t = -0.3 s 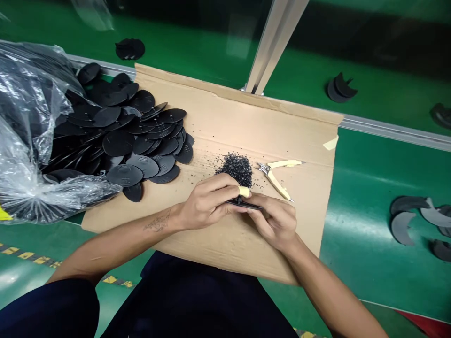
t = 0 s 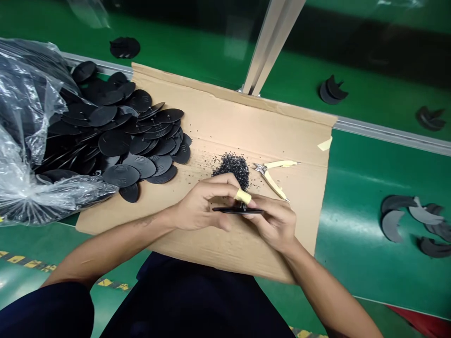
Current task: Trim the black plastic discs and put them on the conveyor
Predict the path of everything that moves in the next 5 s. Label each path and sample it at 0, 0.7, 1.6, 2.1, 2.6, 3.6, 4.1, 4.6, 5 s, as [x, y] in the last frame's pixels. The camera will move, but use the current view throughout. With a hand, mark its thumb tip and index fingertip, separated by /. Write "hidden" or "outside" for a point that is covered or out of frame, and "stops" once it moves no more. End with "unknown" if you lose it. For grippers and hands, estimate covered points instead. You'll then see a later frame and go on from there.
black plastic disc assembly: [238, 209] [228, 217] [234, 188] [232, 187] [232, 186] [240, 187] [242, 188] [245, 193] [245, 195]
yellow-handled cutters: [271, 173] [271, 173] [274, 192] [266, 196] [265, 197] [269, 194] [280, 192] [269, 196] [268, 198]
left hand: [241, 220]/[254, 206] [250, 208]/[247, 210] [244, 195]/[241, 182] [244, 195]/[241, 184] [243, 198]/[241, 184] [238, 191]/[236, 178] [229, 187]/[243, 181] [234, 193]/[246, 183] [235, 192]/[249, 185]
right hand: [246, 210]/[239, 206] [247, 210]/[244, 212] [271, 191]/[264, 173] [260, 198]/[260, 180] [260, 198]/[259, 181] [257, 194]/[261, 182] [266, 191]/[271, 175] [266, 190]/[265, 179] [264, 189]/[264, 180]

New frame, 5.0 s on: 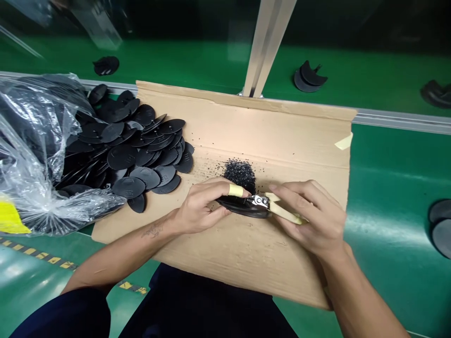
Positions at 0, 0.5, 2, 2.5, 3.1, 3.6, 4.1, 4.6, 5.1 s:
black plastic disc assembly: [242, 207] [244, 206] [237, 185] [247, 198] [204, 72] [180, 71] stops
yellow-handled cutters: [275, 206] [273, 205] [290, 171] [300, 174] stops
black crescent plastic piece with stem: [309, 77] [309, 77] [309, 77] [309, 77] [309, 77] [309, 77] [412, 51] hidden hidden
left hand: [237, 201]/[250, 193] [239, 203]/[252, 192] [239, 190]/[239, 169] [236, 177]/[250, 183] [208, 63]/[203, 61] [284, 104]/[275, 109] [337, 66]/[340, 56] [203, 137]/[207, 136] [203, 132]/[209, 136]
right hand: [270, 196]/[268, 187] [269, 195]/[266, 187] [291, 178]/[288, 162] [260, 192]/[256, 191] [281, 189]/[266, 185] [267, 191]/[262, 196] [290, 187]/[290, 172] [282, 191]/[270, 191] [269, 200]/[257, 185]

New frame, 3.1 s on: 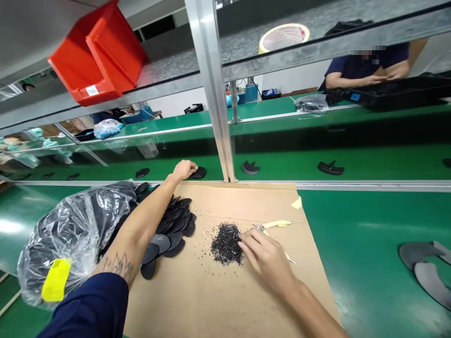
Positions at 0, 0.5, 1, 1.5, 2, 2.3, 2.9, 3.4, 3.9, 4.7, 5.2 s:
black plastic disc assembly: [198, 173] [185, 174] stops
black crescent plastic piece with stem: [250, 168] [250, 168] [261, 171] [238, 235] [234, 245] [234, 242] [224, 247] [227, 253] [225, 256] [215, 256] [217, 260]
black plastic disc: hidden hidden hidden hidden [198, 205] [227, 232] [216, 244] [221, 258] [220, 261] [213, 258] [216, 263]
left hand: [200, 169]/[198, 168] [241, 186]/[239, 188] [260, 168]/[261, 164] [196, 208]/[199, 207] [194, 205]/[198, 207] [219, 228]/[230, 228] [216, 237]/[222, 228] [219, 245]/[223, 236] [221, 246]/[221, 237] [219, 262]/[220, 245] [219, 259]/[222, 252]
right hand: [243, 238]/[238, 238] [240, 243]/[239, 249] [249, 236]/[247, 225] [234, 234]/[240, 242] [229, 241]/[230, 238] [229, 240]/[232, 240] [222, 243]/[228, 243] [220, 249]/[229, 260] [219, 251]/[225, 260] [223, 256]/[214, 245] [225, 257]/[215, 253]

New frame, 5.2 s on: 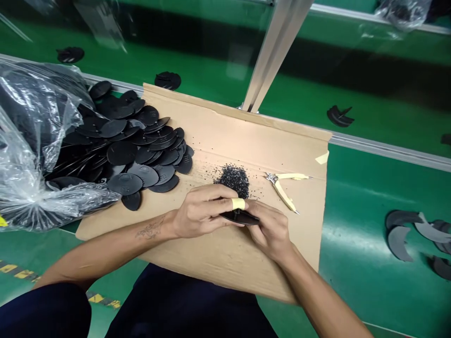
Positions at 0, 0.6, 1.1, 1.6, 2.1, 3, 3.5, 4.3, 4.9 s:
yellow-handled cutters: [283, 184] [283, 184] [283, 184] [283, 184] [283, 184] [284, 175] [271, 203] [268, 205] [266, 201]
black crescent plastic piece with stem: [242, 218] [240, 216] [238, 216] [235, 225] [231, 225] [227, 179] [231, 192] [233, 196] [236, 198]
black plastic disc: [235, 217] [233, 214] [232, 215] [228, 227] [224, 228] [221, 184] [224, 191] [227, 195] [230, 199]
left hand: [240, 215]/[245, 207] [246, 230]/[253, 206] [240, 222]/[248, 206] [240, 219]/[240, 223] [241, 222]/[238, 221] [233, 177]/[231, 167] [239, 198]/[243, 185] [238, 202]/[244, 189] [229, 197]/[243, 189]
right hand: [244, 210]/[234, 207] [244, 214]/[233, 206] [249, 211]/[244, 212] [246, 219]/[244, 217] [246, 215]/[242, 215] [279, 181]/[283, 171] [258, 205]/[259, 185] [260, 207]/[260, 188] [261, 198]/[262, 185]

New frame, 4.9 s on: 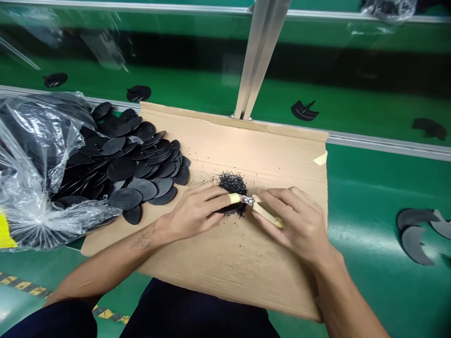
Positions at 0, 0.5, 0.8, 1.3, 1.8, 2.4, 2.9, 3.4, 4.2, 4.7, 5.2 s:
yellow-handled cutters: [262, 207] [256, 231] [271, 208] [262, 212] [265, 210] [286, 178] [301, 182] stops
black crescent plastic piece with stem: [232, 206] [233, 214] [233, 207] [235, 213] [235, 215] [219, 177] [214, 167] [203, 85] [191, 98] stops
black plastic disc: [226, 207] [226, 214] [226, 207] [228, 213] [227, 215] [215, 189] [211, 179] [199, 87] [187, 99] stops
black crescent plastic piece with stem: [304, 112] [304, 112] [304, 112] [304, 112] [304, 112] [304, 112] [304, 112] [304, 112] [304, 112] [321, 110] hidden
left hand: [225, 205]/[239, 196] [227, 209]/[237, 204] [225, 203]/[238, 197] [229, 212]/[238, 202] [230, 213]/[240, 203] [213, 173]/[221, 171] [192, 152]/[220, 165] [205, 93]/[207, 82] [265, 125]/[255, 129] [302, 107]/[298, 99] [302, 164]/[307, 150]
right hand: [256, 205]/[257, 191] [249, 219]/[245, 214] [262, 204]/[256, 195] [258, 205]/[252, 198] [262, 203]/[257, 199] [277, 181]/[282, 169] [252, 314]/[232, 284] [270, 207]/[263, 221] [277, 196]/[273, 210] [275, 202]/[271, 214] [299, 188]/[307, 168]

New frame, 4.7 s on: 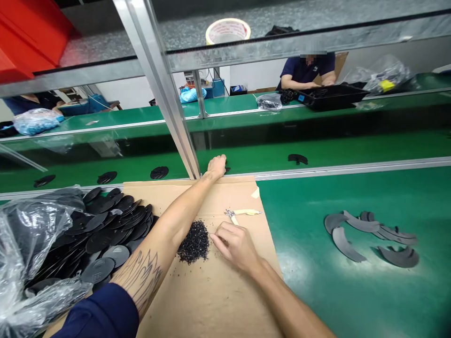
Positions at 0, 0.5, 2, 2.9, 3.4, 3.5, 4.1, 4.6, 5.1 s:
black crescent plastic piece with stem: [225, 167] [223, 206] [207, 228] [198, 236] [195, 240] [196, 239] [194, 243] [192, 242] [185, 251]
black plastic disc: hidden hidden [178, 228] [183, 240] [184, 244] [185, 243] [185, 248] [183, 245] [178, 252]
left hand: [230, 163]/[227, 159] [220, 199]/[221, 190] [173, 224]/[177, 222] [185, 234]/[182, 236] [186, 237]/[182, 236] [185, 237]/[182, 236] [184, 241]/[190, 229] [187, 243]/[188, 240] [182, 253]/[186, 241]
right hand: [212, 230]/[217, 243] [219, 215]/[224, 201] [215, 228]/[197, 220] [190, 234]/[197, 233] [185, 238]/[196, 240] [185, 239]/[196, 241] [186, 241]/[197, 246] [185, 244]/[195, 251] [189, 248]/[183, 251]

